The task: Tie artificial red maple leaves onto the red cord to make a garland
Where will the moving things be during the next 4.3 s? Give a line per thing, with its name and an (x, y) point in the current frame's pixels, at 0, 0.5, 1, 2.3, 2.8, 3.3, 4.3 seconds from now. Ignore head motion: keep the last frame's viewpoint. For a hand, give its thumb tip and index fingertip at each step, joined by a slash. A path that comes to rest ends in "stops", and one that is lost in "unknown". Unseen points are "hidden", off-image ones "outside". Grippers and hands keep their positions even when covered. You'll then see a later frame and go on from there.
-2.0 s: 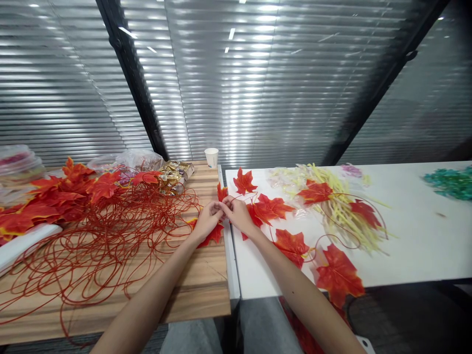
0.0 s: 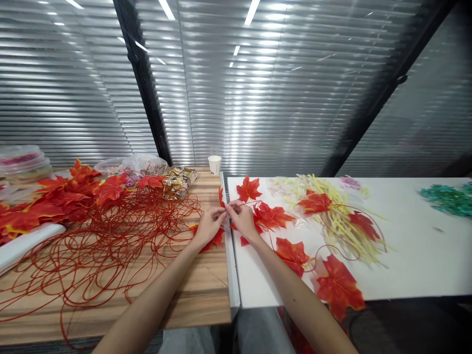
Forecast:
left hand: (229, 214)/(231, 211) (228, 214)/(232, 212) (229, 214)/(232, 213) (227, 219)/(230, 221) (228, 222)/(231, 222) (227, 220)/(230, 220) (225, 211)/(229, 213)

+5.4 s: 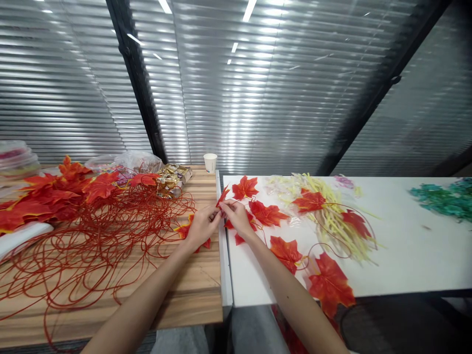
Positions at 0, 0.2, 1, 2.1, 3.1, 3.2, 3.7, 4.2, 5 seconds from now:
left hand: (220, 214)/(224, 215) (221, 215)/(225, 215) (223, 216)/(227, 217) (223, 219)/(221, 226) (222, 219)/(221, 226) (222, 218)/(222, 225) (221, 212)/(224, 213) (218, 211)/(221, 212) (219, 214)/(219, 215)
right hand: (221, 204)/(219, 209) (223, 202)/(221, 209) (224, 201)/(224, 211) (220, 207)/(222, 217) (219, 208)/(219, 217) (219, 208)/(218, 215) (223, 203)/(220, 207) (220, 204)/(219, 206) (236, 193)/(234, 195)

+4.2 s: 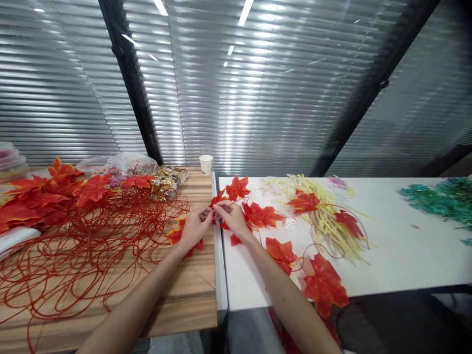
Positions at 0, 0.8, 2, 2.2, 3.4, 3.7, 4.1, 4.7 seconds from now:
small red maple leaf: (218, 201) (217, 207) (215, 208) (214, 210) (212, 212) (210, 206) (210, 209) (205, 198)
red maple leaf with yellow edges: (182, 236) (182, 236) (182, 236) (182, 236) (182, 236) (182, 236) (182, 236) (187, 217)
left hand: (214, 214)/(216, 214) (215, 216)/(214, 218) (207, 205)/(209, 208) (203, 202)/(204, 204) (213, 207)/(213, 214) (214, 214)/(213, 220) (204, 212)/(200, 210) (194, 219)/(192, 209)
right hand: (215, 206)/(214, 208) (231, 196)/(229, 197) (240, 192)/(237, 193) (243, 191)/(238, 192) (215, 207)/(213, 208) (240, 192)/(239, 193) (237, 193)/(237, 194) (251, 191)/(251, 196)

